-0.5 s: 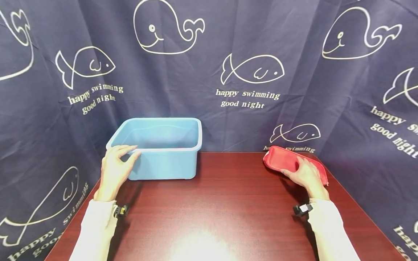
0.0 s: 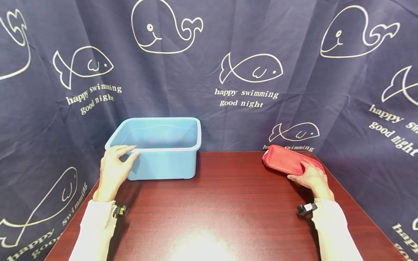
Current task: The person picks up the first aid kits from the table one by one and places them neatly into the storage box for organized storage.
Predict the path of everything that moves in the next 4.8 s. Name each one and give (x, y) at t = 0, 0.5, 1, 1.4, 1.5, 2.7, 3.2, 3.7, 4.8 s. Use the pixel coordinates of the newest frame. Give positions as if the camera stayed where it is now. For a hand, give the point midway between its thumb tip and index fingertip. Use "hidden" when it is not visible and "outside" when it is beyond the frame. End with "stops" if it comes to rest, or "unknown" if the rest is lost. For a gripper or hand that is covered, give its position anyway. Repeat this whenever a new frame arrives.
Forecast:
red first aid pouch: (294, 164) (294, 164) (294, 162) (294, 161) (294, 161) (292, 155) (289, 152) (287, 146) (284, 136)
right hand: (299, 169) (301, 170) (305, 171) (307, 171) (308, 172) (310, 162) (309, 157) (308, 151) (306, 143)

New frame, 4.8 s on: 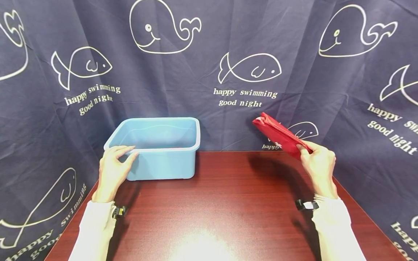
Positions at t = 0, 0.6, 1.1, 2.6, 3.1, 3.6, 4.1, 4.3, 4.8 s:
red first aid pouch: (283, 136) (272, 133) (253, 129) (207, 115) (193, 108) (177, 105) (164, 105) (161, 107) (161, 113)
right hand: (305, 142) (295, 139) (275, 136) (229, 122) (216, 115) (200, 113) (187, 114) (183, 113) (181, 119)

